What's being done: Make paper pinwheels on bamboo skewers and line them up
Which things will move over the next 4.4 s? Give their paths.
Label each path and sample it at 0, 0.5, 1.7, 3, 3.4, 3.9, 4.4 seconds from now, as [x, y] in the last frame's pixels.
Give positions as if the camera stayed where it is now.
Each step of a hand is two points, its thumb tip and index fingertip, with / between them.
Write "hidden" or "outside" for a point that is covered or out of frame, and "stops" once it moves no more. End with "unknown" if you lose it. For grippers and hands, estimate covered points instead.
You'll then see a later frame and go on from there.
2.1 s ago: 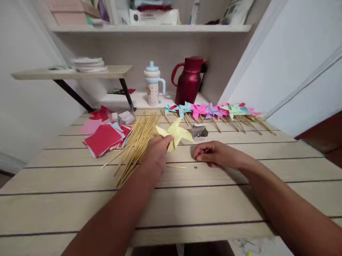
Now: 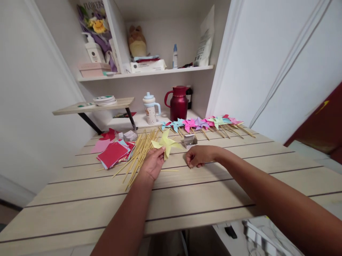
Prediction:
yellow paper pinwheel: [166, 144] [172, 146] [177, 146] [175, 146] [174, 147] [171, 146] [170, 145]
small metal thumbtack: hidden [191, 169] [193, 169] hidden hidden [190, 162] [188, 149]
left hand: [168, 147]/[165, 148] [172, 149]/[169, 149] [176, 150]/[174, 150] [175, 150]/[173, 149] [175, 150]/[174, 149] [171, 148]/[170, 147] [172, 146]/[170, 143]
right hand: [186, 167]/[186, 167] [190, 169]/[192, 167] [197, 169]/[191, 170] [197, 169]/[195, 169] [196, 169]/[196, 170] [191, 161]/[192, 164] [189, 147]/[192, 150]

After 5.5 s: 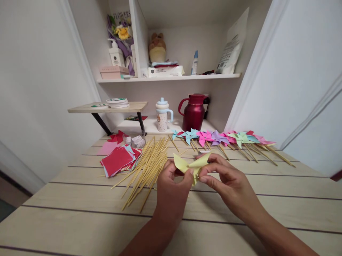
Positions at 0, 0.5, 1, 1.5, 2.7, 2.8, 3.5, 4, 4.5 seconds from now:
yellow paper pinwheel: [191, 166] [192, 167] [195, 167] [195, 167] [196, 169] [196, 169] [194, 168] [191, 167] [185, 169]
left hand: [192, 170]/[191, 163] [193, 171]/[193, 166] [193, 172]/[194, 172] [192, 172]/[195, 173] [192, 173]/[192, 174] [192, 172]/[192, 174] [192, 172]/[194, 168] [193, 171]/[194, 167] [189, 172]/[190, 168]
right hand: [200, 176]/[201, 180] [200, 173]/[201, 177] [200, 174]/[202, 177] [200, 173]/[202, 177] [202, 170]/[212, 147] [202, 169]/[213, 142] [198, 171]/[197, 164] [197, 170]/[202, 151] [189, 169]/[195, 154]

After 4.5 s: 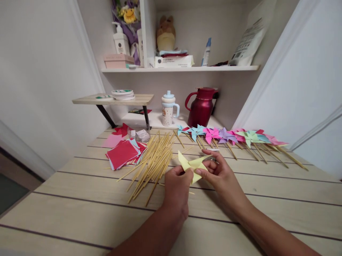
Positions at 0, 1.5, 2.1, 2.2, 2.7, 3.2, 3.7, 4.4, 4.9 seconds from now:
yellow paper pinwheel: [192, 166] [190, 166] [191, 166] [187, 163] [188, 162] [200, 170] [202, 170] [204, 167] [203, 167]
small metal thumbtack: hidden [195, 168] [197, 174] [198, 175] [199, 180] hidden hidden hidden hidden
left hand: [196, 170]/[197, 165] [190, 167]/[191, 167] [192, 168]/[195, 169] [187, 165]/[190, 166] [188, 163]/[191, 165] [201, 171]/[202, 169] [204, 172]/[203, 170] [206, 171]/[207, 166] [202, 172]/[203, 173]
right hand: [197, 167]/[203, 152] [206, 168]/[202, 165] [204, 168]/[202, 172] [207, 166]/[206, 170] [208, 164]/[205, 168] [204, 170]/[201, 161] [204, 169]/[212, 179] [206, 166]/[211, 175] [205, 166]/[212, 176]

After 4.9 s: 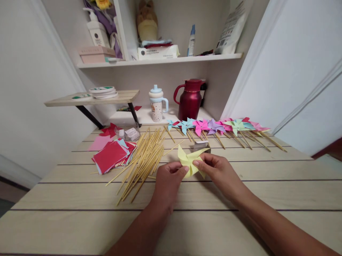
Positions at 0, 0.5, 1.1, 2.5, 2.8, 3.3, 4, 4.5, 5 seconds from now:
yellow paper pinwheel: [191, 161] [190, 163] [189, 164] [190, 165] [188, 164] [185, 163] [188, 165] [190, 166] [193, 170]
left hand: [190, 167]/[192, 168] [186, 164]/[185, 164] [187, 163]/[185, 165] [190, 164]/[190, 169] [187, 163]/[187, 167] [181, 162]/[182, 167] [186, 163]/[185, 169] [186, 163]/[186, 169] [190, 168]/[189, 176]
right hand: [193, 161]/[200, 169] [192, 163]/[197, 170] [192, 164]/[200, 173] [191, 164]/[197, 174] [191, 163]/[194, 170] [199, 158]/[199, 160] [193, 163]/[195, 166] [193, 163]/[195, 165] [193, 161]/[194, 163]

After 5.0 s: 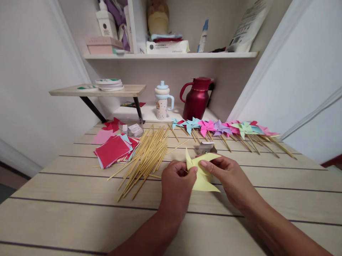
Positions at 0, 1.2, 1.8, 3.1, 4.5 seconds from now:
yellow paper pinwheel: [200, 171] [201, 171] [197, 168] [201, 169] [186, 156]
left hand: [196, 168]/[195, 176] [197, 164]/[196, 170] [193, 163]/[192, 170] [202, 167]/[199, 167] [184, 155]/[182, 156]
right hand: [200, 161]/[200, 163] [201, 161]/[199, 165] [198, 164]/[204, 171] [202, 166]/[210, 173] [210, 159]/[211, 149]

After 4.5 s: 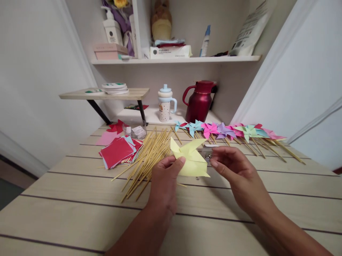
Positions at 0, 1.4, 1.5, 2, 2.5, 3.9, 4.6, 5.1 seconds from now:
yellow paper pinwheel: [189, 158] [199, 165] [199, 165] [200, 165] [199, 164] [206, 164] [205, 167] [197, 165]
left hand: [187, 157]/[185, 159] [196, 166]/[196, 173] [196, 167]/[196, 172] [198, 167]/[196, 174] [197, 168]/[197, 171] [202, 168]/[198, 163] [206, 170]/[202, 172] [198, 166]/[195, 167]
right hand: [213, 161]/[213, 152] [205, 168]/[207, 172] [205, 168]/[207, 173] [205, 168]/[208, 173] [204, 168]/[207, 170] [204, 166]/[205, 169] [204, 170]/[202, 165] [207, 162]/[205, 165]

